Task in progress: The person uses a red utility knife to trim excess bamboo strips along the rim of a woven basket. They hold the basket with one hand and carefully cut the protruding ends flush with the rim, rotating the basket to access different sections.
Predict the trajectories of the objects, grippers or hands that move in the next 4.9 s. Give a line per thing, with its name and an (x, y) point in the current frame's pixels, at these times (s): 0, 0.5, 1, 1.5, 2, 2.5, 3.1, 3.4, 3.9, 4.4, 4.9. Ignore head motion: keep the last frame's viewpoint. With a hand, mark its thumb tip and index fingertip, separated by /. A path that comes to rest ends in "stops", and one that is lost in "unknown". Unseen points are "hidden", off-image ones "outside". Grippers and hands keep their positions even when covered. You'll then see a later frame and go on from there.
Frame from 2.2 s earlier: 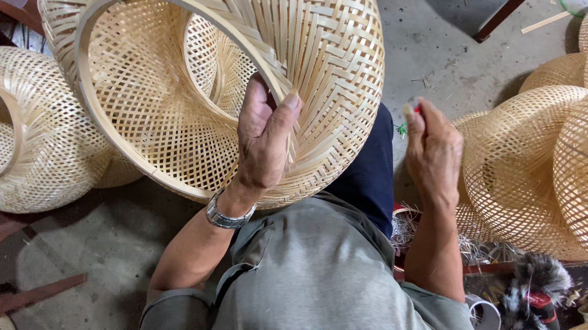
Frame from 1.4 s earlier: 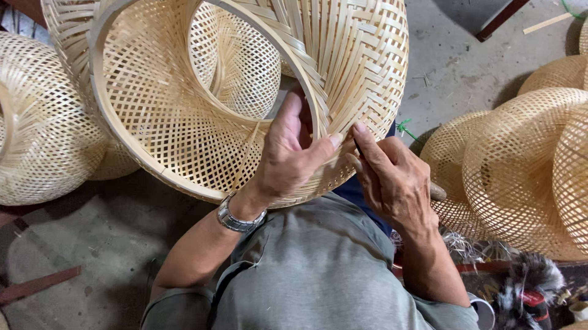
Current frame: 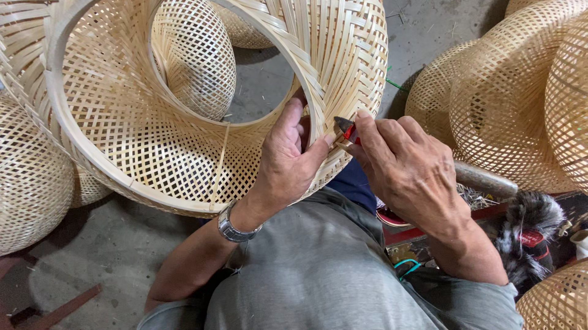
woven bamboo basket: (193, 82) (196, 78) (197, 78) (197, 77) (196, 80) (197, 79) (199, 79) (198, 77) (197, 78) (203, 75) (213, 67)
red knife with wooden handle: (352, 134) (353, 131) (356, 132) (358, 132) (355, 126) (360, 132) (363, 137) (361, 130) (361, 149) (386, 171) (399, 161)
left hand: (333, 135)/(327, 100) (335, 137)/(332, 97) (336, 136)/(333, 106) (336, 136)/(335, 106) (338, 141)/(331, 93) (334, 142)/(329, 98) (334, 142)/(327, 98) (334, 141)/(323, 92) (334, 137)/(322, 85) (330, 144)/(329, 86) (313, 93)/(325, 58)
right hand: (349, 148)/(360, 110) (350, 149)/(358, 106) (355, 153)/(360, 117) (370, 149)/(370, 116) (397, 123)/(399, 127) (380, 141)/(378, 125) (367, 157)/(356, 120) (366, 142)/(358, 124) (364, 165)/(363, 137) (373, 174)/(371, 139) (376, 152)/(372, 136)

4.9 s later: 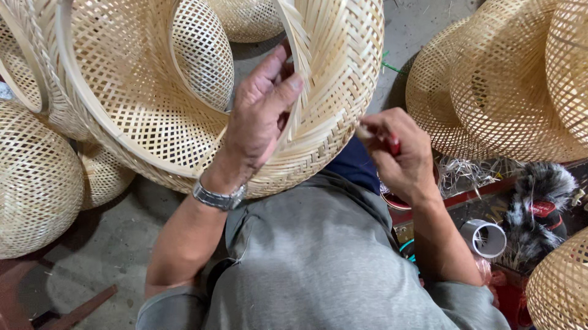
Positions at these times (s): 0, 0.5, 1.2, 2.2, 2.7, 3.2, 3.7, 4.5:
red knife with wooden handle: (392, 144) (398, 126) (336, 112) (377, 119) (405, 116) (403, 113) (362, 127) (341, 127)
left hand: (297, 79)/(308, 42) (291, 53)/(300, 15) (295, 77)/(306, 38) (299, 81)/(310, 48) (311, 91)/(304, 38) (312, 92)/(292, 22) (317, 105)/(297, 30) (314, 110)/(298, 37)
right hand: (369, 137)/(363, 120) (364, 120)/(367, 101) (316, 127)/(314, 84) (331, 122)/(346, 81) (369, 104)/(373, 97) (367, 104)/(372, 94) (330, 127)/(335, 96) (332, 134)/(319, 97)

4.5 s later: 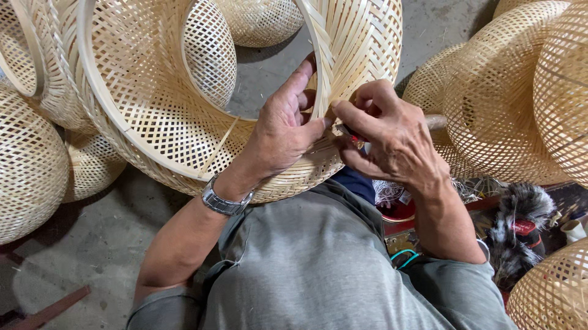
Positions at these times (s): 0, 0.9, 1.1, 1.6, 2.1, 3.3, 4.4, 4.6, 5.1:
woven bamboo basket: (219, 62) (223, 67) (222, 67) (221, 69) (218, 65) (222, 58) (237, 49) (234, 49) (232, 54)
red knife with wooden handle: (354, 137) (368, 129) (361, 130) (356, 126) (357, 127) (343, 143) (358, 123) stops
left hand: (329, 118)/(321, 49) (332, 130)/(321, 64) (332, 129)/(320, 67) (332, 130)/(319, 70) (333, 127)/(323, 69) (340, 99)/(338, 72) (333, 118)/(335, 98) (335, 118)/(337, 91) (337, 118)/(337, 92)
right hand: (343, 142)/(337, 106) (366, 143)/(376, 98) (357, 144)/(370, 103) (357, 147)/(364, 104) (353, 143)/(362, 112) (334, 159)/(341, 113) (357, 139)/(368, 90) (363, 139)/(370, 90) (358, 141)/(370, 98)

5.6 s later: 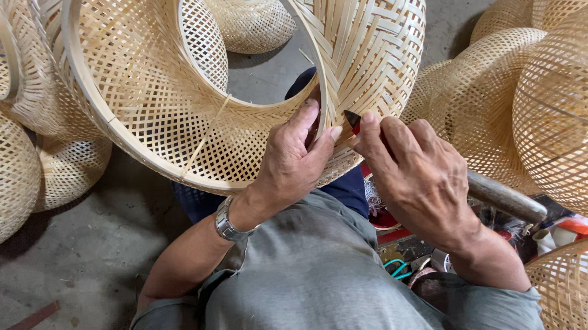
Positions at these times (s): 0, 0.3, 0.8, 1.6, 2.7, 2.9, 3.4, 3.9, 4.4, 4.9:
woven bamboo basket: (231, 60) (229, 59) (230, 55) (232, 55) (241, 49) stops
red knife with wooden handle: (357, 127) (357, 129) (359, 132) (358, 123) (359, 129) (360, 129) (359, 131) (350, 137) (347, 133) (345, 130)
left hand: (336, 128)/(335, 94) (337, 130)/(336, 114) (339, 132)/(339, 121) (339, 128)/(339, 114) (338, 124)/(329, 131) (336, 123)/(330, 130) (338, 131)/(333, 128) (336, 130)/(341, 112) (337, 127)/(339, 118) (326, 130)/(343, 106)
right hand: (361, 151)/(368, 115) (361, 158)/(367, 118) (356, 151)/(362, 118) (366, 149)/(364, 120) (366, 155)/(367, 122) (365, 154)/(369, 121) (364, 149)/(363, 116) (347, 155)/(354, 126) (352, 160)/(356, 123) (355, 158)/(354, 118)

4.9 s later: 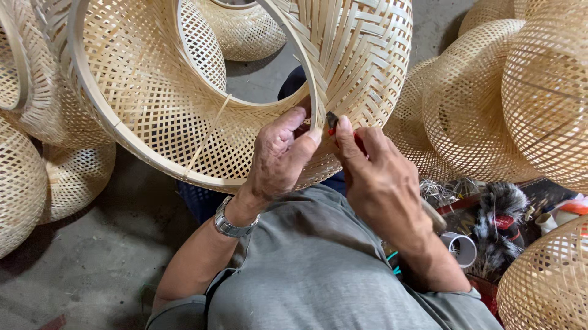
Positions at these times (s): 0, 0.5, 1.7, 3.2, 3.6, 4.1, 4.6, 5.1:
woven bamboo basket: (230, 57) (228, 58) (225, 58) (224, 63) (229, 57) (186, 27) (185, 54) (239, 69)
red knife with wooden handle: (334, 130) (376, 165) (344, 155) (345, 149) (350, 144) (339, 140) (311, 149) (404, 96)
left hand: (315, 130)/(329, 106) (321, 130)/(329, 115) (319, 120)/(316, 94) (314, 141)/(313, 102) (295, 105)/(296, 65) (286, 19)/(286, 25) (287, 75)/(285, 78) (334, 125)/(342, 103)
right hand: (346, 157)/(341, 117) (340, 167)/(367, 107) (324, 165)/(332, 113) (350, 143)/(329, 120) (352, 139)/(331, 117) (315, 151)/(311, 111) (296, 144)/(301, 104) (361, 124)/(415, 25)

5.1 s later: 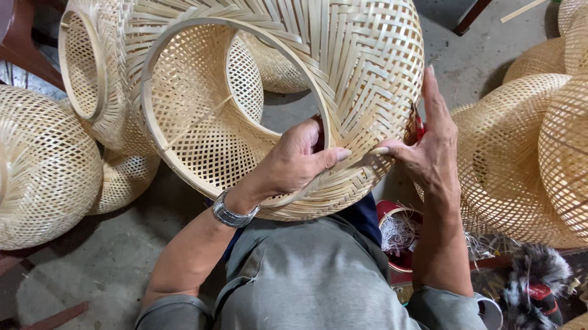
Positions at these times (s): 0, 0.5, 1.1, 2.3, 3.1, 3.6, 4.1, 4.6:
woven bamboo basket: (271, 92) (272, 87) (226, 52) (262, 77) (276, 81) (271, 85) stops
red knife with wooden handle: (419, 128) (428, 134) (388, 144) (411, 149) (429, 158) (442, 163) (396, 147) (383, 141)
left hand: (350, 148)/(359, 129) (242, 33)/(276, 21) (270, 37)/(295, 44) (354, 118)/(334, 66) (353, 135)/(346, 79) (350, 139)/(347, 97) (350, 137)/(349, 92) (352, 140)/(349, 98)
right hand: (375, 150)/(435, 66) (380, 156)/(441, 77) (358, 138)/(383, 99) (381, 133)/(430, 90) (419, 158)/(419, 128) (437, 161)/(449, 120) (395, 162)/(407, 145) (387, 166)/(396, 135)

